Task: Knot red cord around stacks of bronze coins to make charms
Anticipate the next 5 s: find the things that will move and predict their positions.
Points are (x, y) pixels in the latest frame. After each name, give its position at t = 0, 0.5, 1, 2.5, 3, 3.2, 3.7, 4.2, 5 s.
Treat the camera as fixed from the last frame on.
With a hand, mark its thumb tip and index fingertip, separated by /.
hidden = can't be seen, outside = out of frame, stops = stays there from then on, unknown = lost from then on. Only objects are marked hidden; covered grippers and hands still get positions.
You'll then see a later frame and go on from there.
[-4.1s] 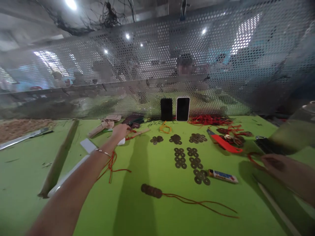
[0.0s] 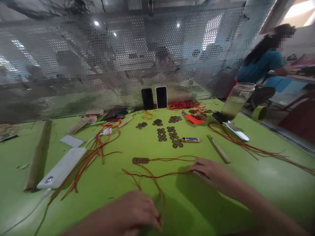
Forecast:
red cord: (153, 177) (137, 174) (160, 180) (147, 170) (147, 170) (147, 170) (146, 169) (147, 164) (164, 178)
right hand: (196, 171)/(189, 172) (171, 194)/(168, 194) (197, 176)/(193, 175) (202, 171)/(196, 168) (200, 170)/(196, 170) (200, 169)/(196, 170) (197, 167)/(195, 173) (189, 165)/(186, 161) (195, 163)/(194, 165)

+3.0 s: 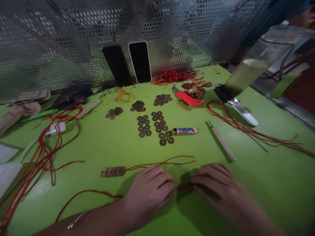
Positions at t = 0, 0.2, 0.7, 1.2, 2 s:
red cord: (118, 197) (117, 197) (116, 198) (110, 202) (140, 227)
left hand: (174, 188)/(176, 187) (174, 187)/(176, 186) (178, 194)/(181, 184) (175, 189)/(175, 194) (159, 157)/(153, 133)
right hand: (196, 184)/(190, 182) (197, 184)/(191, 182) (194, 185)/(189, 185) (183, 190)/(177, 182) (192, 190)/(191, 192)

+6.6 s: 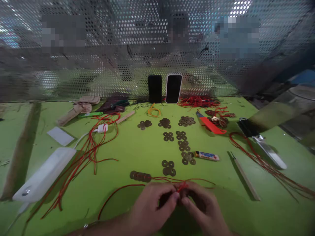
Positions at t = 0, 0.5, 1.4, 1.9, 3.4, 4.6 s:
red cord: (125, 187) (163, 208) (160, 211) (161, 210) (156, 213) (157, 214)
left hand: (178, 195)/(178, 210) (167, 173)/(171, 166) (177, 173)/(175, 172) (181, 177)/(178, 176) (180, 182)/(184, 175) (180, 183)/(181, 183)
right hand: (180, 198)/(178, 189) (188, 187)/(184, 184) (183, 181)/(180, 180) (182, 183)/(179, 181) (183, 183)/(178, 182) (181, 186)/(179, 183)

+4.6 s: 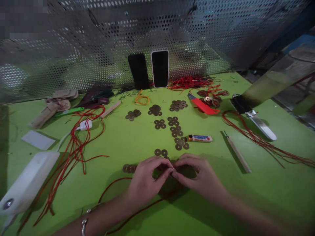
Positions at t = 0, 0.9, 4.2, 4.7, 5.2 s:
red cord: (150, 206) (151, 206) (163, 184) stops
single bronze coin: (173, 169) (175, 167) (101, 196) stops
left hand: (172, 171)/(174, 171) (171, 174)/(177, 170) (99, 206)/(101, 194) unknown
right hand: (173, 174)/(171, 171) (180, 166)/(179, 167) (228, 168)/(225, 169) (233, 168)/(226, 169) (234, 173)/(226, 170)

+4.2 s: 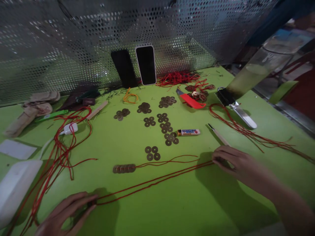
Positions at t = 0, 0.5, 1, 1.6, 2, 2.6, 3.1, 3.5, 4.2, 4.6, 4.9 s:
red cord: (155, 182) (156, 181) (155, 181) (155, 181) (156, 181) (155, 181) (156, 180) (157, 182) (159, 180) (162, 180) (168, 179)
single bronze coin: (93, 201) (93, 201) (93, 200) (92, 200) (93, 200) (94, 200) (95, 201) (96, 202) (94, 202) (91, 205) (103, 204)
right hand: (215, 159)/(212, 160) (219, 158)/(213, 160) (220, 163)/(213, 161) (222, 160)/(216, 160) (219, 159)/(214, 160) (220, 158)/(217, 160) (220, 162)/(214, 156) (222, 165)/(213, 163) (223, 161)/(216, 162) (223, 159)/(218, 158) (228, 158)/(221, 156)

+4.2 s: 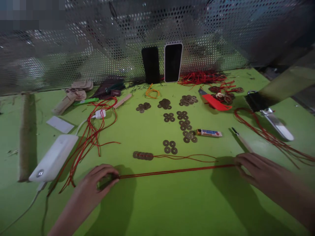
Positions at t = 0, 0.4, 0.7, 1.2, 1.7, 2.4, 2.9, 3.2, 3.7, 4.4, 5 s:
red cord: (175, 171) (177, 172) (184, 171) (213, 175) (210, 169) (202, 164) (200, 164) (202, 164) (204, 165) (169, 165) (186, 160)
single bronze coin: (115, 177) (114, 178) (125, 179) (163, 171) (163, 170) (165, 169) (165, 172) (166, 173) (164, 172) (156, 166) (128, 184)
left hand: (117, 179)/(117, 175) (118, 179)/(117, 178) (131, 178)/(134, 179) (160, 172)/(166, 168) (160, 171)/(158, 161) (166, 175)/(167, 164) (164, 175)/(166, 167) (165, 175)/(167, 171) (163, 174)/(164, 177) (156, 167)/(155, 168) (133, 182)/(132, 181)
right hand: (247, 165)/(237, 166) (246, 164)/(239, 163) (253, 164)/(244, 160) (164, 180)/(154, 162) (171, 172)/(168, 175) (170, 172)/(169, 176) (170, 175)/(170, 181) (172, 173)/(170, 181) (172, 172)/(168, 176) (175, 163)/(176, 164) (264, 116)/(249, 130)

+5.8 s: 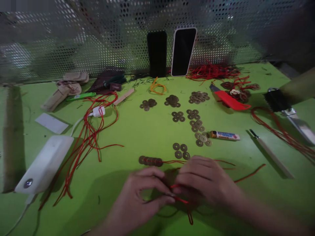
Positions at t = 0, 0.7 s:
red cord: (183, 199) (185, 192)
single bronze coin: (172, 196) (168, 188)
left hand: (175, 201)/(177, 201) (168, 188)/(171, 191)
right hand: (178, 185)/(180, 183) (175, 148)/(178, 147)

